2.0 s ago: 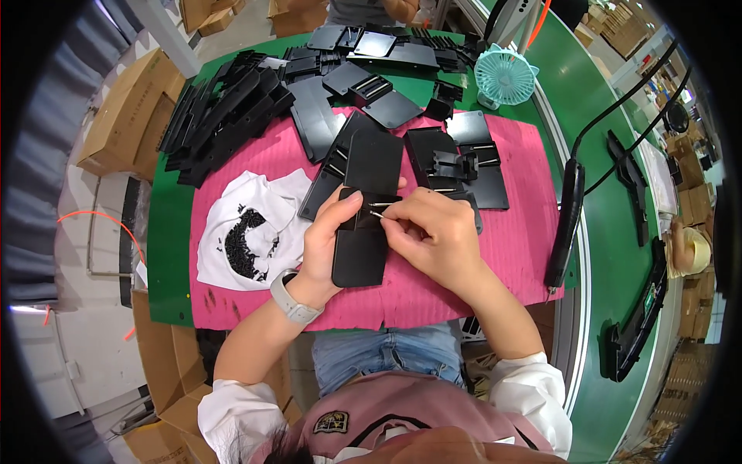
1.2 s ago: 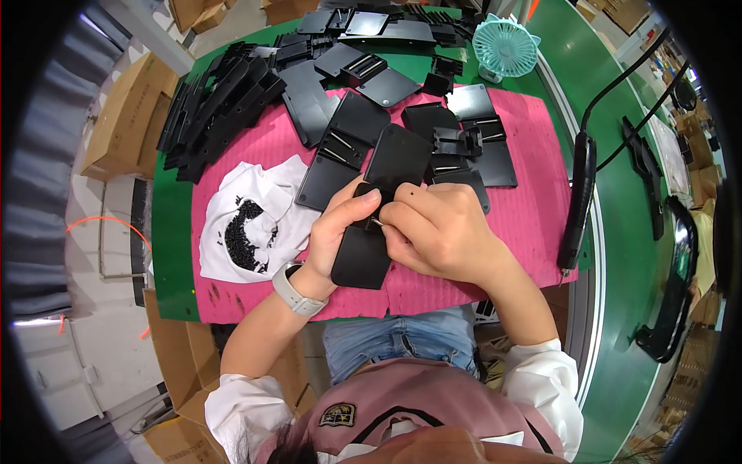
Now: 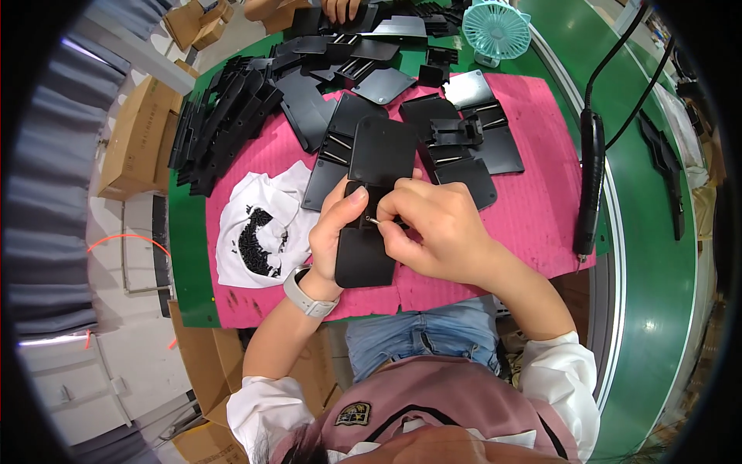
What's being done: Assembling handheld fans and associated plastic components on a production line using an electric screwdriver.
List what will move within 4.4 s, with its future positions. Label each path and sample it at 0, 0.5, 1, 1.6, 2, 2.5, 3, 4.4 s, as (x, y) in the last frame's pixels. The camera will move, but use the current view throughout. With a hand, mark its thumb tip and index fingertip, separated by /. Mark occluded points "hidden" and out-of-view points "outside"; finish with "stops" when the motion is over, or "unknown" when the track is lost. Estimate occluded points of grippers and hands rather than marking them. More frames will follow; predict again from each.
black hinged plastic stand: (374, 202) (376, 204) (373, 204) (372, 202) (379, 208) (382, 208) (387, 212) (388, 213)
small metal hinge pin: (372, 220) (374, 223) (377, 223) (378, 221) (376, 224) (388, 225) (400, 226) (396, 228)
long black plastic panel: (663, 162) (663, 162) (663, 162) (663, 162) (663, 162) (663, 162) (663, 162) (675, 253)
left hand: (357, 189)/(399, 160) (363, 194)/(398, 162) (355, 185)/(395, 162) (338, 184)/(384, 171) (364, 194)/(400, 168) (373, 196)/(395, 175) (371, 193)/(392, 170) (379, 197)/(398, 173)
right hand: (391, 223)/(395, 217) (390, 226)/(396, 221) (391, 224)/(391, 218) (389, 228)/(393, 217) (391, 229)/(395, 220) (395, 225)/(407, 218) (531, 211)/(544, 202) (671, 223)/(677, 199)

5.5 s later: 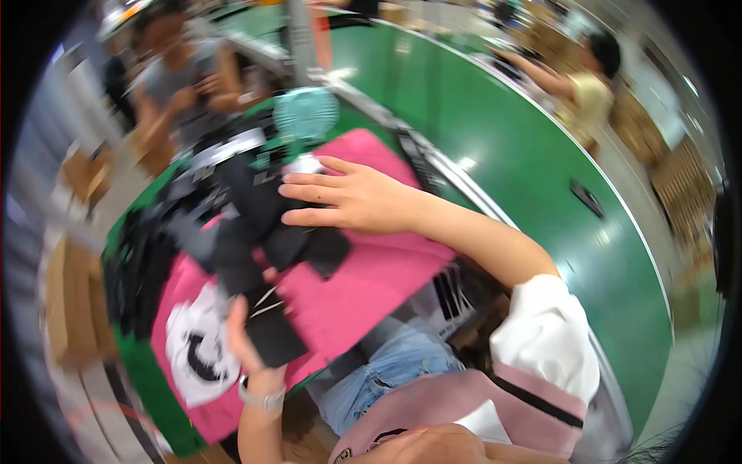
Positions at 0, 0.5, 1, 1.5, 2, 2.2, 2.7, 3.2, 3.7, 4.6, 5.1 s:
black hinged plastic stand: (262, 311) (236, 310) (254, 336) (266, 336) (269, 344) (269, 337) (277, 324) hidden hidden hidden hidden
small metal hinge pin: (268, 309) (244, 320) (265, 350) (274, 341) (281, 344) (284, 339) (291, 331) hidden hidden hidden hidden
black hinged plastic plate: (588, 198) (584, 198) (579, 190) (558, 187) (294, 210) (197, 229) (205, 257) (205, 257) hidden hidden hidden
teal handheld fan: (306, 116) (306, 116) (306, 116) (306, 116) (306, 116) (306, 116) (328, 108) (202, 325) outside outside outside
left hand: (232, 300)/(251, 272) (203, 313)/(231, 265) (227, 344)/(243, 288) (253, 333)/(246, 317) (274, 344)/(230, 330) (279, 343)/(242, 327) (284, 337)/(263, 328) (283, 374)/(245, 371) outside outside unknown
right hand: (334, 211)/(294, 213) (582, 204)/(599, 189) (583, 196)/(591, 204) (559, 194)/(571, 196) (326, 229)/(308, 166) (217, 250)/(199, 211) (330, 113)/(321, 80) (223, 326)/(177, 305) outside outside outside

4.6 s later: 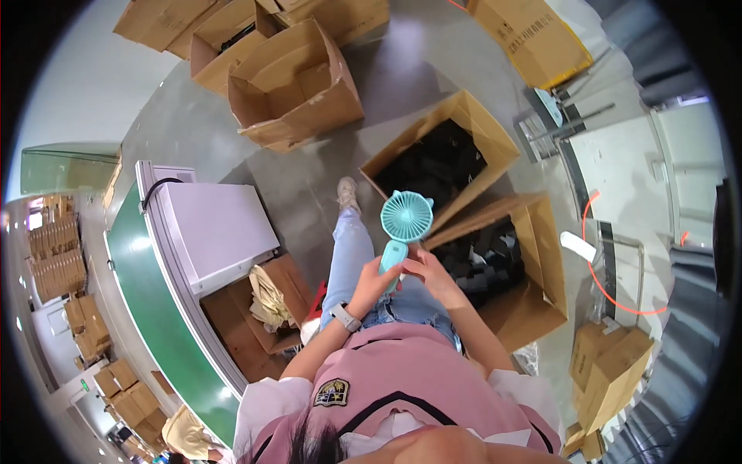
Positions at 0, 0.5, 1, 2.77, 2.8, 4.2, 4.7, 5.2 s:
teal handheld fan: (405, 223) (396, 156) (426, 188) (561, 321) (559, 317) outside outside outside
left hand: (399, 264)/(399, 265) (275, 82)/(283, 76) outside (670, 338)/(669, 354) (666, 342)/(665, 357) outside outside outside
right hand: (406, 256)/(396, 248) (390, 171)/(389, 175) (411, 189)/(412, 199) (569, 311)/(560, 312) (567, 310)/(557, 310) outside outside outside

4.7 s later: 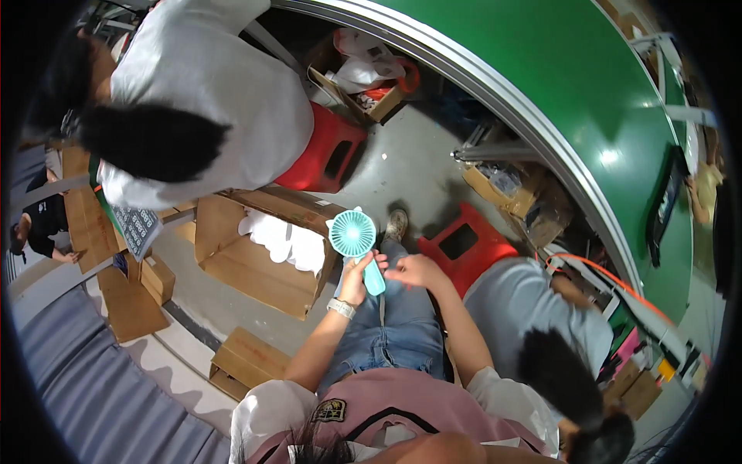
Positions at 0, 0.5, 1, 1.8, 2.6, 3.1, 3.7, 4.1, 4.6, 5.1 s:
teal handheld fan: (354, 239) (361, 185) (358, 176) (289, 171) (342, 207) (414, 432) outside outside outside outside
white charging cable with plug: hidden hidden (343, 94) (364, 187) (388, 359) (388, 428) outside outside outside outside
left hand: (368, 252)/(376, 253) (372, 200)/(377, 200) (375, 192)/(377, 189) (297, 187)/(303, 181) (336, 224)/(334, 222) (391, 433)/(391, 427) outside outside outside outside
right hand: (387, 270)/(396, 270) (374, 137)/(373, 140) (340, 101)/(342, 100) (349, 216)/(347, 235) (383, 362)/(371, 362) (390, 428)/(395, 422) outside outside outside outside

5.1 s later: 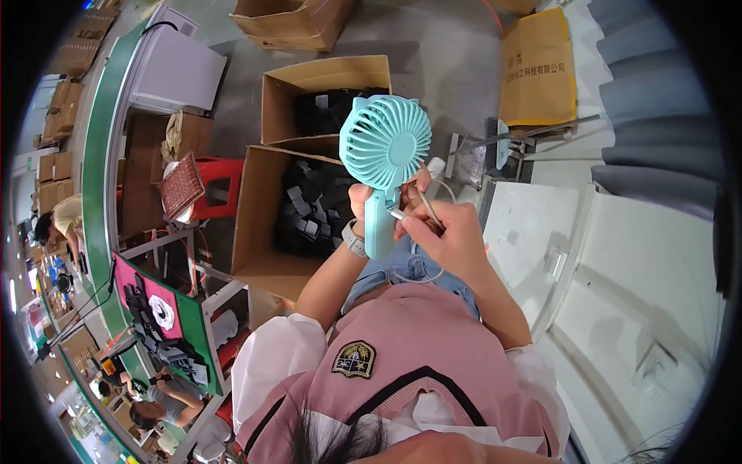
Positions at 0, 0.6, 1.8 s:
teal handheld fan: (384, 153) (374, 24) outside
white charging cable with plug: (431, 217) (419, 54) outside
left hand: (361, 186)/(420, 183) (371, 33)/(406, 45) outside
right hand: (409, 223)/(408, 229) (404, 58)/(413, 65) outside

